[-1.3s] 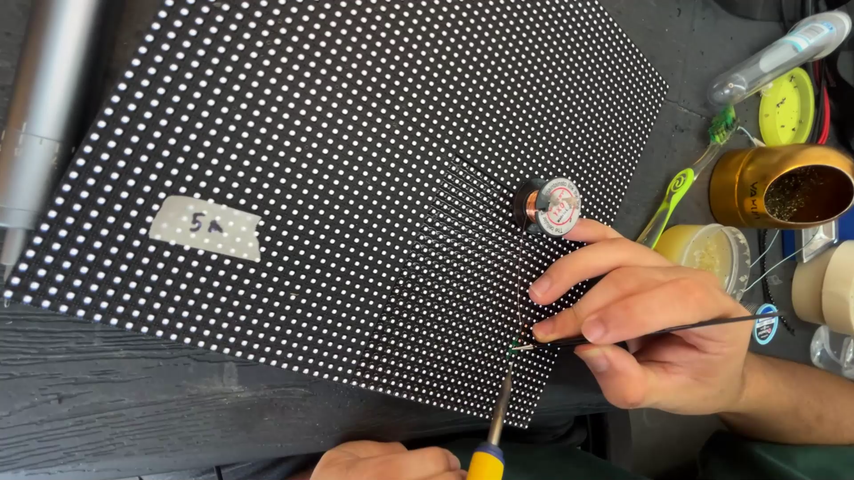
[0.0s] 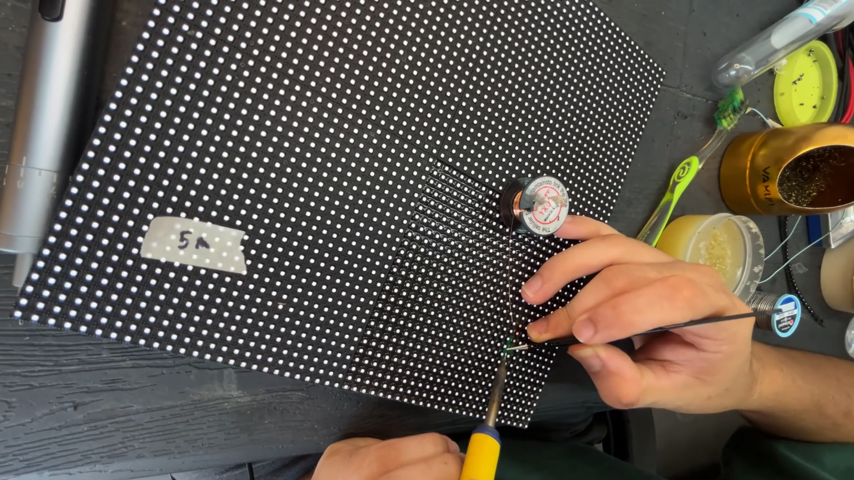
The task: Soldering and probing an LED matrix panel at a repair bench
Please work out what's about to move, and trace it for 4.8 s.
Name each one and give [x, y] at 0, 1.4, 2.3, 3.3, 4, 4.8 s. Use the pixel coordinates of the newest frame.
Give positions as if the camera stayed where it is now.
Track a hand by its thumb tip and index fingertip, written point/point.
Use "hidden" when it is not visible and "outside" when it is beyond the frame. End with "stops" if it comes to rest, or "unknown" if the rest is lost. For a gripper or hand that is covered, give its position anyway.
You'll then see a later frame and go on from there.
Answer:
black tweezers: [640, 332] [650, 331] [644, 326] [652, 322] [663, 322] [664, 324]
left hand: [453, 474]/outside [450, 470]/outside [457, 470]/outside [452, 468]/outside [492, 470]/outside [490, 470]/outside
right hand: [572, 343]/[582, 337] [572, 343]/[577, 337] [576, 342]/[579, 329] [586, 346]/[590, 326] [594, 346]/[599, 326] [595, 348]/[601, 328]

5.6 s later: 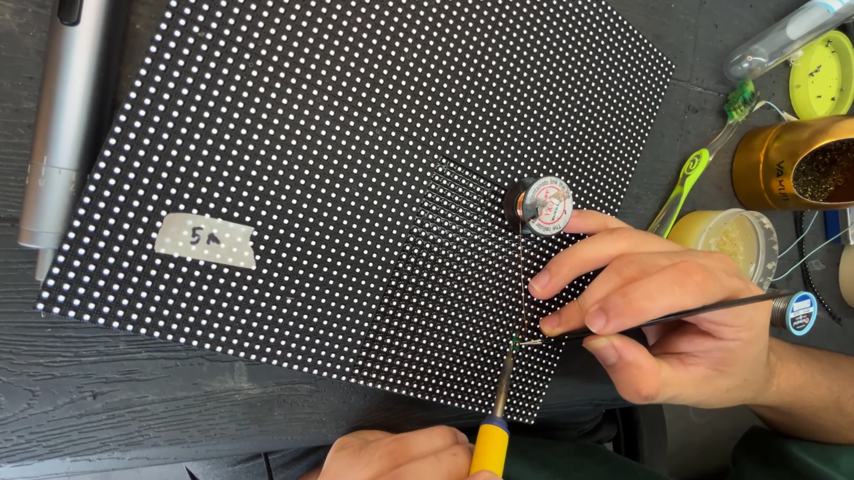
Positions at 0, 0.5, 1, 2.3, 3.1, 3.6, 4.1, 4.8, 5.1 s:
yellow and blue soldering iron: [491, 447] [496, 446] [495, 445] [496, 447] [495, 448] [494, 448] [496, 449] [486, 476] outside
black tweezers: [659, 319] [662, 320] [664, 320] [666, 323] [664, 325] [669, 324] [670, 323] [740, 314] [773, 385]
left hand: [488, 467]/outside [492, 461]/outside [494, 456]/outside [489, 467]/outside [498, 465]/outside [504, 468]/outside [507, 466]/outside outside outside
right hand: [586, 340]/[594, 327] [588, 340]/[596, 327] [590, 340]/[598, 327] [590, 343]/[597, 330] [591, 346]/[595, 331] [591, 347]/[599, 334] [595, 345]/[603, 332] [675, 352]/[676, 315] [724, 415]/[700, 359]

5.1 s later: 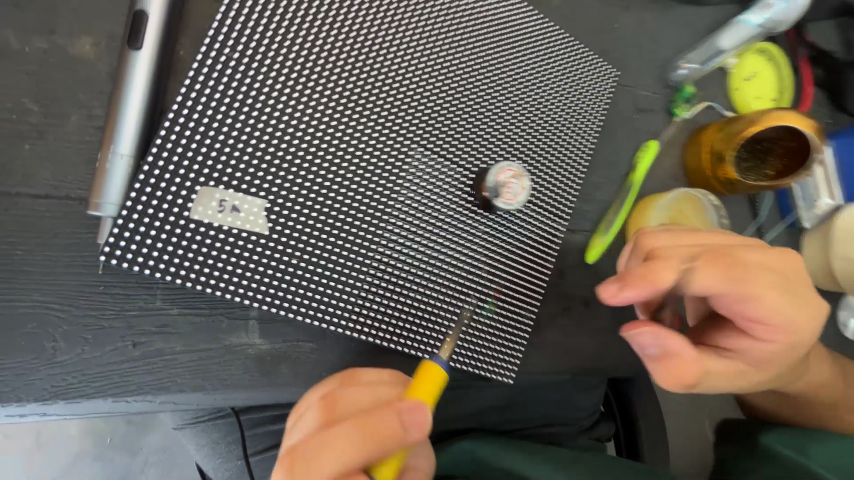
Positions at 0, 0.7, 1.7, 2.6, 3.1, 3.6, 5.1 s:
yellow and blue soldering iron: [426, 385] [494, 468] [500, 465] outside outside [454, 425] [471, 378]
black tweezers: [674, 304] [715, 357] hidden hidden hidden hidden hidden
blue spool of solder wire: [749, 285] [749, 285] [568, 356] [591, 381] [605, 295] [572, 327] [570, 348]
left hand: [376, 449]/[418, 410] outside outside outside outside [447, 471]/[480, 444] [482, 394]/[492, 387]
right hand: [633, 328]/[616, 288] [787, 371]/[846, 338] outside outside [620, 439]/[655, 418] [554, 367]/[563, 341] [561, 356]/[554, 328]

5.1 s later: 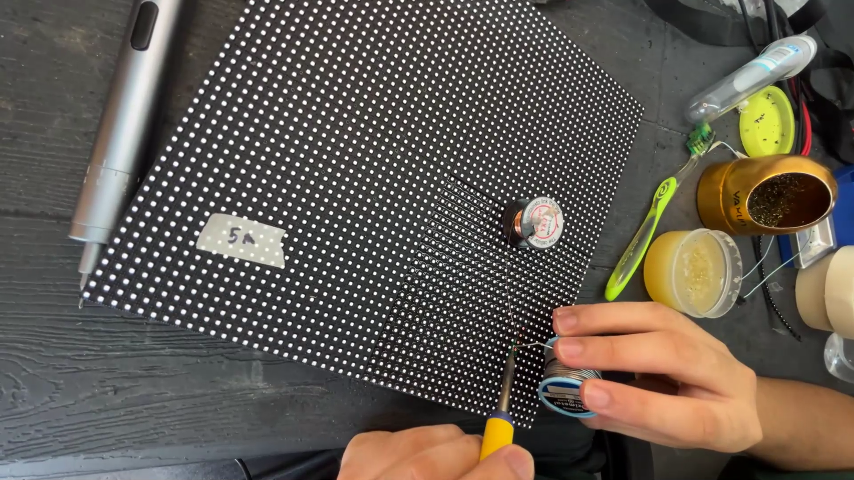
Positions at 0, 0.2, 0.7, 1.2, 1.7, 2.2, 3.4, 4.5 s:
left hand: [508, 457]/[521, 451] [510, 454]/[523, 447] [511, 455]/[521, 446] [510, 454]/[516, 445] [508, 443]/[515, 447] [510, 437]/[514, 447] [507, 440]/[516, 447] [509, 450]/[509, 464]

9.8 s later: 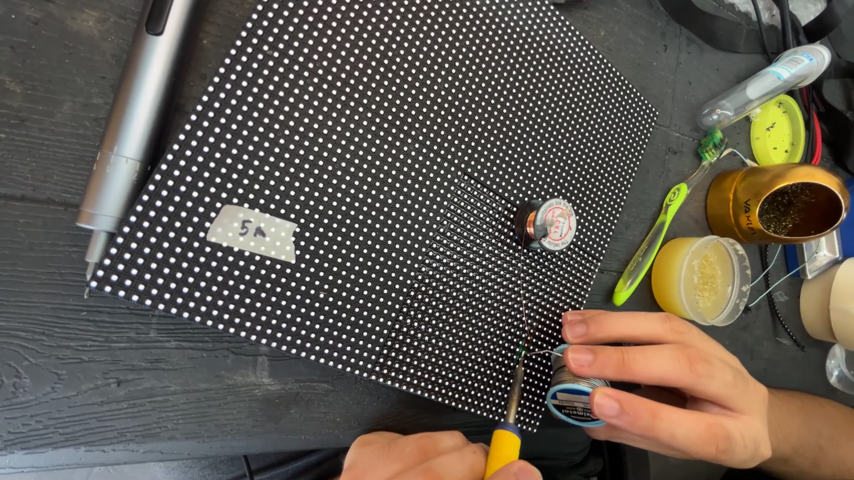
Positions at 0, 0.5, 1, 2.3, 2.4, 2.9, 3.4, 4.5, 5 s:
left hand: [521, 452]/[520, 472] [519, 453]/[522, 471] [515, 444]/[529, 457] [510, 460]/[528, 462] [512, 464]/[528, 460] [516, 449]/[521, 460] [499, 460]/outside [515, 448]/[512, 464] [493, 462]/outside

